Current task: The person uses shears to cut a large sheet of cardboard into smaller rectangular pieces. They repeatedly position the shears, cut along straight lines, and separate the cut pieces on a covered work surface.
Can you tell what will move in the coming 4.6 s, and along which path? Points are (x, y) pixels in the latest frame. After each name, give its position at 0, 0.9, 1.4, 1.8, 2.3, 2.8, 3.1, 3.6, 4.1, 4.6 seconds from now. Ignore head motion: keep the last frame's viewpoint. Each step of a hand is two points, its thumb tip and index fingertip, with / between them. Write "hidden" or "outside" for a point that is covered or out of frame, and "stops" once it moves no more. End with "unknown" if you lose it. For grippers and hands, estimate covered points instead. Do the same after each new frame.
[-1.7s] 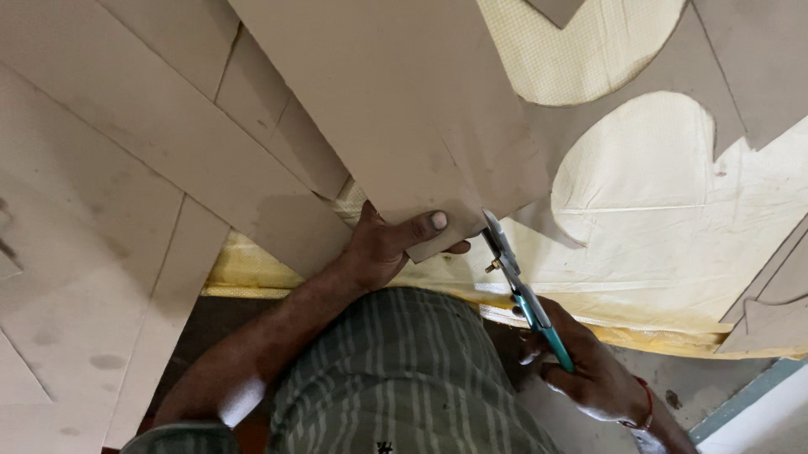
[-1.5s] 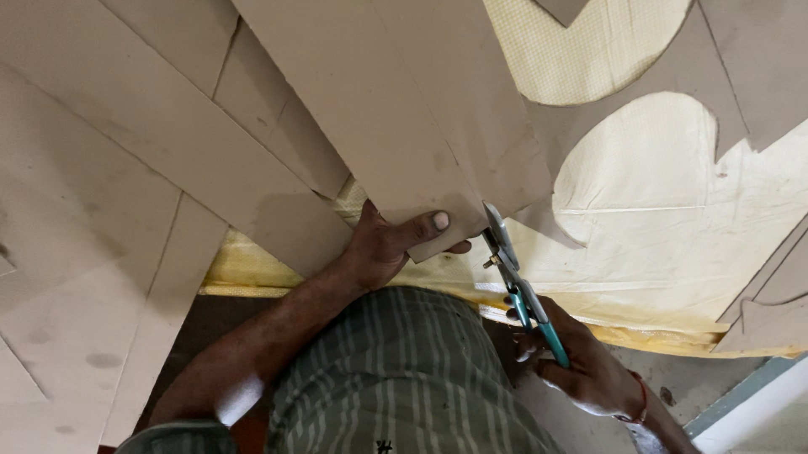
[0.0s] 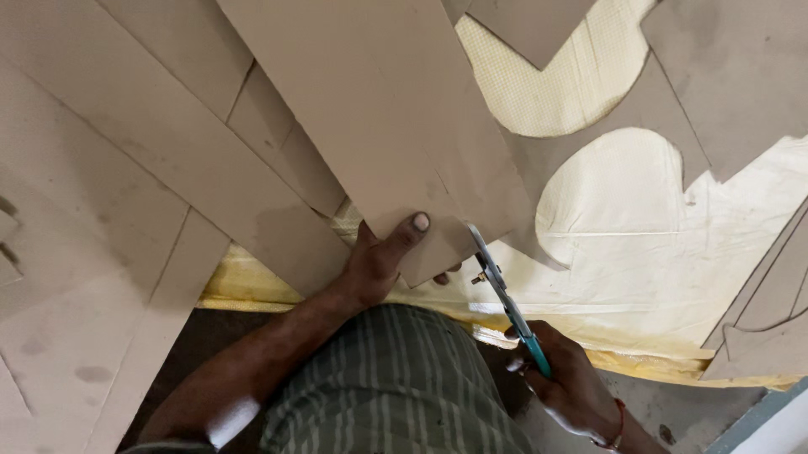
teal-handled metal shears: (504, 295) (500, 275) (489, 260) (518, 299) (520, 291) (513, 282) (514, 279) (509, 271) (510, 265) (519, 293)
long cardboard panel: (385, 120) (374, 111) (359, 106) (376, 121) (377, 132) (375, 131) (378, 136) (378, 139) (377, 128) (386, 139)
left hand: (424, 217)/(440, 216) (428, 233)/(438, 221) (424, 234)/(435, 230) (411, 213)/(426, 218) (434, 237)/(424, 221) (436, 244)/(433, 219) (438, 251)/(425, 219) (443, 260)/(431, 232) (453, 252)/(444, 226) (449, 250)/(436, 223)
right hand: (529, 373)/(505, 337) (529, 352)/(514, 339) (515, 334)/(505, 326) (553, 380)/(537, 368) (550, 369)/(528, 342) (540, 363)/(521, 336) (540, 356)/(525, 341) (529, 346)/(515, 326) (524, 338)/(512, 320) (529, 356)/(523, 345)

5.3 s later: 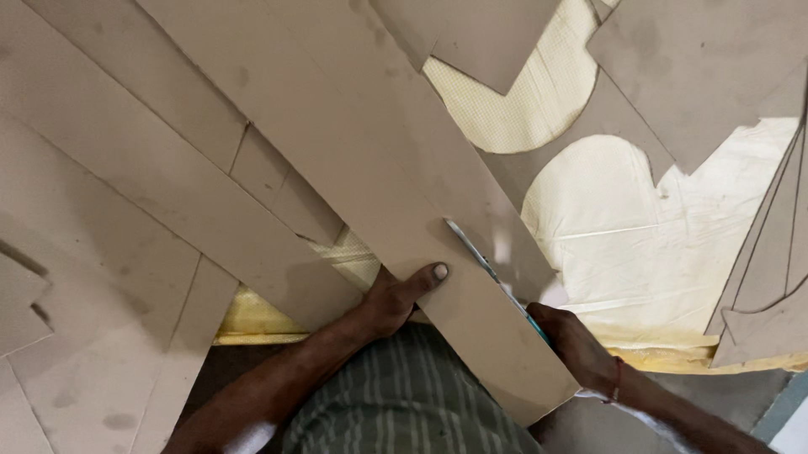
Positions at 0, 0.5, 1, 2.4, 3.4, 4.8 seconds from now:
teal-handled metal shears: (501, 282) (495, 270) (521, 308) (487, 274) (495, 299) (497, 298)
long cardboard panel: (366, 170) (364, 169) (398, 194) (381, 187) (398, 213) (427, 253)
left hand: (439, 270)/(437, 250) (446, 274)/(450, 262) (433, 256)/(425, 243) (437, 270)/(440, 255) (416, 259)/(411, 240) (405, 242)/(398, 233)
right hand: (516, 345)/(513, 328) (511, 329)/(501, 296) (545, 375)/(536, 359) (500, 330)/(491, 299) (517, 345)/(506, 340) (524, 378)/(505, 330)

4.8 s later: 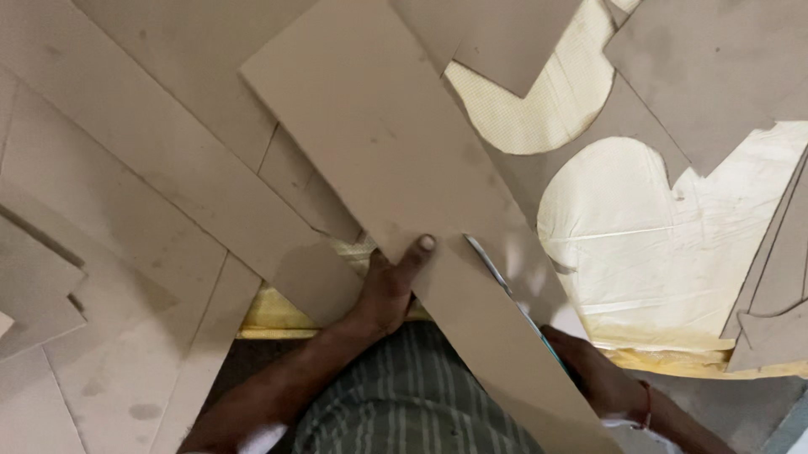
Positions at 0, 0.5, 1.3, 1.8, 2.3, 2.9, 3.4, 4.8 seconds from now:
teal-handled metal shears: (513, 298) (507, 291) (500, 281) (497, 270) (505, 296) (496, 287) (489, 277) (495, 284)
long cardboard panel: (444, 252) (455, 265) (466, 288) (469, 299) (479, 321) (483, 328) (485, 334) (495, 348)
left hand: (425, 240)/(415, 233) (439, 256)/(419, 238) (443, 266)/(435, 240) (443, 260)/(428, 241) (432, 257)/(427, 242) (433, 261)/(425, 249) (438, 270)/(422, 257) (430, 265)/(427, 249)
right hand: (540, 376)/(521, 329) (529, 360)/(512, 338) (516, 346)/(504, 316) (521, 340)/(503, 310) (530, 368)/(514, 338) (517, 352)/(506, 333) (510, 338)/(501, 321) (518, 356)/(506, 329)

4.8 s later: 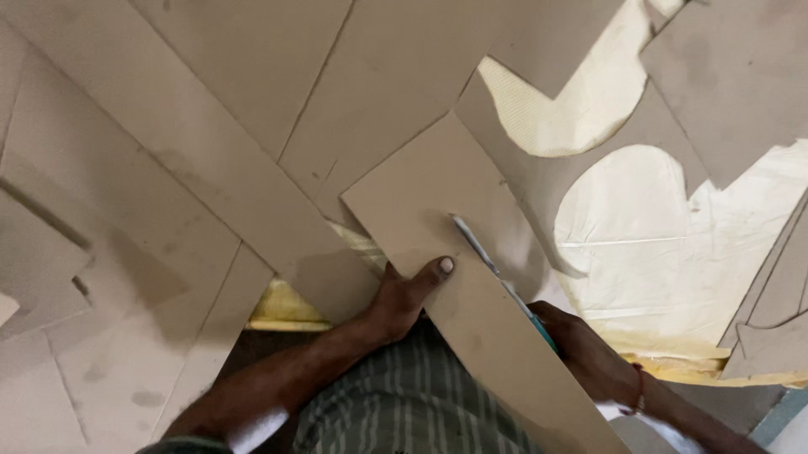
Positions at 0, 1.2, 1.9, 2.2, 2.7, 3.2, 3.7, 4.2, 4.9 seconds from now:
teal-handled metal shears: (505, 282) (507, 290) (489, 274) (484, 272) (473, 254) (458, 216) (487, 175) (490, 182) (484, 201)
long cardboard panel: (505, 347) (500, 349) (496, 347) (492, 346) (490, 350) (494, 347) (264, 111) (181, 97) (120, 114)
narrow cardboard strip: (196, 151) (196, 151) (196, 151) (196, 151) (196, 151) (196, 151) (196, 151) (210, 160) (150, 84)
left hand: (445, 262)/(438, 244) (417, 234)/(412, 221) (423, 249)/(422, 232) (419, 251)/(418, 235) (418, 249)/(420, 231) (406, 247)/(416, 235) outside (320, 122)/(214, 53) (237, 191)/(172, 141)
right hand: (526, 355)/(514, 328) (521, 348)/(507, 320) (510, 338)/(503, 321) (496, 323)/(485, 301) (491, 308)/(481, 282) (486, 277)/(480, 270) (500, 249)/(493, 253) (485, 257)/(479, 253) (471, 279)/(470, 268)

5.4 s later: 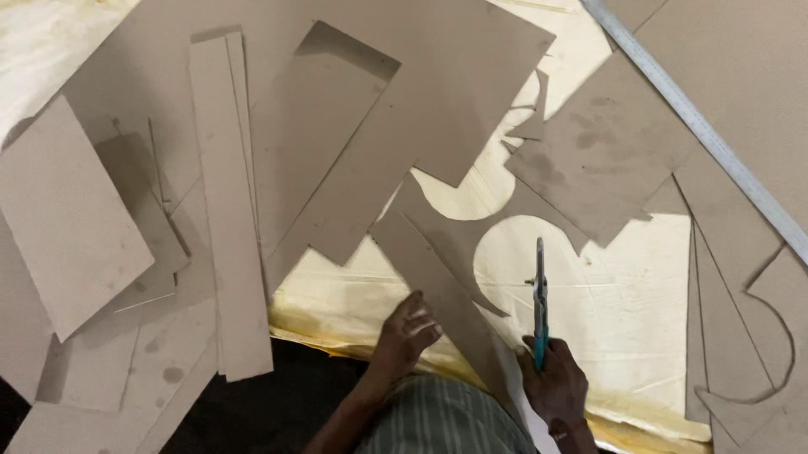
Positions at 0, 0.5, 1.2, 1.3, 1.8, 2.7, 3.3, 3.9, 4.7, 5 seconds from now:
teal-handled metal shears: (540, 303) (554, 309) (684, 265) (580, 287) (514, 305) (418, 250) (418, 239) (416, 240) (414, 237) (432, 288)
narrow cardboard offcut strip: (486, 347) (526, 337) (658, 237) (628, 249) stops
large cardboard sheet with rectangular cutout: (417, 61) (417, 61) (418, 63) (417, 62) (428, 72) (434, 88) (434, 89) (430, 90) (427, 89) (460, 130)
left hand: (434, 327)/(420, 296) (448, 313)/(441, 295) (320, 263)/(319, 263) (319, 247)/(317, 259) (326, 252)/(329, 263) (338, 282)/(345, 288) (337, 308)/(340, 296) (322, 314)/(367, 260) (319, 269)/(345, 248) (343, 331)/(362, 311)
right hand: (520, 353)/(526, 339) (540, 361)/(541, 360) (629, 302)/(621, 307) (556, 333)/(551, 335) (459, 339)/(469, 331) (379, 296)/(387, 289) (376, 276)/(382, 273) (369, 283)/(378, 273) (374, 281)/(380, 276) (377, 335)/(388, 325)

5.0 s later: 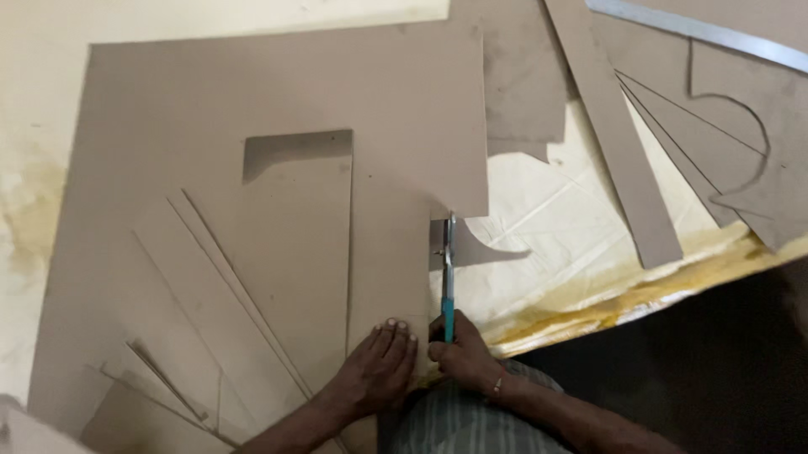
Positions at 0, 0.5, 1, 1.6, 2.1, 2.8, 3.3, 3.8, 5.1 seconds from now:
teal-handled metal shears: (448, 275) (463, 285) (453, 284) (457, 283) (454, 281) (455, 277) (452, 265) (453, 263) (452, 257)
left hand: (403, 369)/(406, 339) (426, 366)/(427, 330) (440, 268)/(440, 215) (410, 374)/(439, 306) (405, 366)/(429, 322) (403, 366)/(426, 323) (398, 366)/(421, 332) (401, 361)/(420, 334) (403, 372)/(412, 336)
right hand: (434, 349)/(436, 334) (456, 357)/(452, 344) (441, 356)/(440, 341) (446, 357)/(445, 338) (443, 353)/(446, 338) (444, 345)/(442, 332) (441, 332)/(439, 324) (439, 332)/(439, 327) (443, 322)/(439, 321)

